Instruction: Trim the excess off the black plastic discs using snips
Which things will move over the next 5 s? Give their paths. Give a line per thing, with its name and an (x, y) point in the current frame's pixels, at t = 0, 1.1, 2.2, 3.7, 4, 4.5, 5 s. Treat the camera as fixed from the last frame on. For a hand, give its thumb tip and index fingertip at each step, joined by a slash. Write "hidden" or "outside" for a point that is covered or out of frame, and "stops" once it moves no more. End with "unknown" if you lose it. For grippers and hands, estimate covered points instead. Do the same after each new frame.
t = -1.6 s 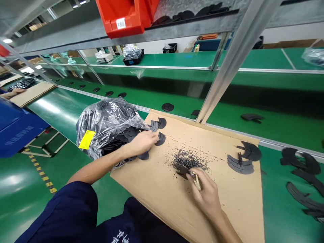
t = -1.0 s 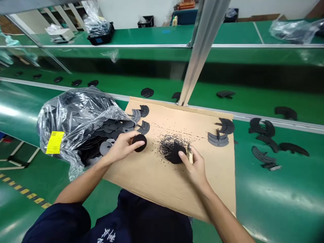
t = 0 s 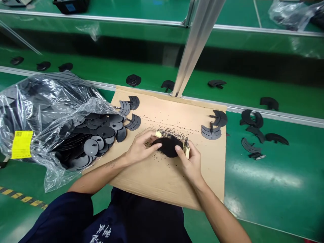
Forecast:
snips with cream handles: (187, 149) (183, 152) stops
right hand: (176, 144)/(176, 141) (172, 147)/(173, 146) stops

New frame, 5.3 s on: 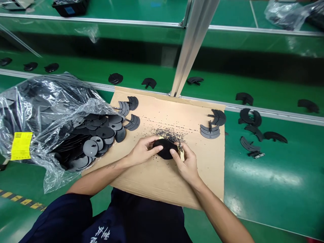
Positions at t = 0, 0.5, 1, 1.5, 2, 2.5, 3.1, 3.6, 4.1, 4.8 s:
snips with cream handles: (181, 152) (180, 153) (179, 162) (175, 162) (177, 161) (175, 154) (172, 154) (172, 152) (178, 156) (174, 153)
black oval plastic disc: (163, 148) (162, 149) (160, 154) (158, 156) (156, 156) (155, 149) (155, 152) (154, 150) (158, 148) (160, 150)
black curved plastic piece: (168, 149) (167, 150) (164, 156) (162, 157) (161, 157) (159, 150) (159, 153) (158, 151) (163, 150) (164, 152)
left hand: (164, 146)/(165, 142) (164, 150)/(165, 144) (164, 159)/(169, 148) (163, 158)/(168, 150) (165, 162)/(169, 151) (163, 154)/(164, 146) (163, 157)/(164, 151) (165, 156)/(166, 148) (160, 148)/(161, 142) (157, 149)/(163, 146)
right hand: (171, 148)/(172, 146) (168, 150)/(171, 146) (168, 156)/(168, 155) (167, 157)/(165, 157) (165, 157)/(166, 156) (173, 151)/(168, 146) (171, 151)/(167, 145) (172, 149)/(166, 144) (171, 150)/(168, 149) (176, 149)/(169, 144)

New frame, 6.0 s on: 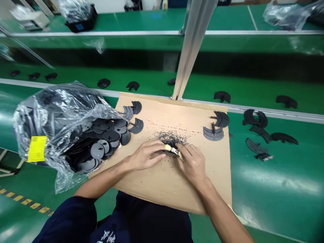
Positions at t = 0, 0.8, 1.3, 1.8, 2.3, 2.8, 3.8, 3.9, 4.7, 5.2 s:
snips with cream handles: (177, 153) (180, 153) (178, 158) (182, 157) (186, 153) (188, 151) (186, 153) (186, 154) (184, 160) (183, 160)
black oval plastic disc: (163, 153) (143, 87) stops
black curved plastic piece: (167, 153) (143, 87) stops
black curved plastic piece: (133, 85) (134, 85) (166, 141) (168, 151) (172, 152) (176, 151) (174, 150) (174, 150) (172, 154) (173, 155)
black oval plastic disc: hidden hidden hidden hidden (155, 148) (168, 148) (167, 148) (167, 148) (166, 154) (166, 154)
left hand: (166, 155)/(170, 150) (142, 82)/(138, 79) (158, 133)/(161, 134) (120, 135)/(127, 136) (150, 147)/(148, 144) (164, 144)/(164, 141) (166, 144)/(167, 142) (166, 144)/(168, 144) (169, 155)/(171, 148) (169, 155)/(172, 149)
right hand: (180, 151)/(175, 144) (183, 150)/(176, 144) (176, 153)/(173, 143) (176, 152)/(173, 151) (175, 150)/(177, 147) (178, 148)/(175, 145) (174, 149)/(174, 147) (173, 150)/(174, 148) (171, 156)/(173, 155) (171, 156)/(173, 154)

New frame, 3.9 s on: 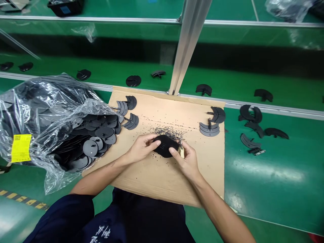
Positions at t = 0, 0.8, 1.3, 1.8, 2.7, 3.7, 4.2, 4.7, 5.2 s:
snips with cream handles: (181, 150) (180, 156) (179, 156) (178, 157) (177, 158) stops
black curved plastic piece: (169, 146) (167, 152) (168, 152) (167, 153) (166, 153) stops
black oval plastic disc: (163, 144) (161, 150) (162, 150) (161, 151) stops
left hand: (162, 140)/(164, 140) (165, 152)/(167, 144) (165, 151)/(168, 145) (164, 153)/(167, 145) stops
right hand: (169, 146)/(170, 144) (167, 152)/(169, 151) (167, 152)/(168, 150) (166, 152)/(168, 151) (166, 153)/(167, 152) stops

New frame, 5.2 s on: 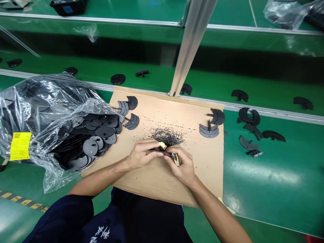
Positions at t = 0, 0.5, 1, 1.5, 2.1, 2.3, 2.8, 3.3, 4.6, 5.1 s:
snips with cream handles: (175, 158) (177, 158) (178, 157) (179, 159) (177, 160) (175, 161) (176, 162) (178, 160) (171, 156) (176, 147)
black curved plastic piece: (165, 153) (166, 152) (166, 151) (167, 154) (166, 155) (165, 156) (165, 157) (164, 155) (162, 156) (160, 141)
black oval plastic disc: (159, 151) (160, 150) (161, 149) (162, 152) (160, 153) (160, 154) (160, 155) (159, 154) (158, 155) (154, 140)
left hand: (164, 154)/(166, 147) (165, 154)/(167, 145) (165, 153)/(168, 143) (165, 156)/(168, 146) (164, 157)/(168, 147) (164, 158)/(167, 149) (162, 158)/(168, 150) (165, 160)/(170, 150) (162, 159)/(167, 153) (160, 141)/(159, 136)
right hand: (165, 155)/(165, 153) (166, 153)/(167, 152) (167, 153)/(168, 152) (166, 154)/(167, 153) (166, 155)/(165, 154) (165, 156)/(164, 154) (166, 157)/(165, 157) (167, 156)/(168, 155) (171, 151)/(166, 152) (170, 146)/(171, 143)

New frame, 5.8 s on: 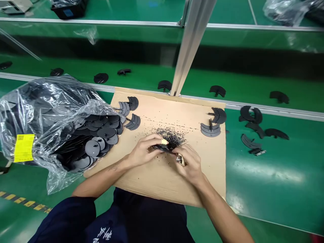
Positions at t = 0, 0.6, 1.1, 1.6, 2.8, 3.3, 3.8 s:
snips with cream handles: (180, 159) (175, 154) (172, 155) (178, 152) hidden hidden (179, 147)
black curved plastic piece: (167, 150) (165, 154) (165, 155) (168, 161) (116, 67) stops
black oval plastic disc: (162, 148) (160, 152) (161, 154) (164, 160) (116, 68) stops
black curved plastic piece: (124, 72) (124, 72) (124, 72) (124, 72) (117, 53) (100, 45) (147, 153)
left hand: (163, 147)/(168, 142) (164, 152)/(168, 149) (163, 156)/(166, 151) (163, 157)/(170, 153) (128, 65)/(125, 61) (117, 55)/(113, 52) (155, 149)/(161, 143)

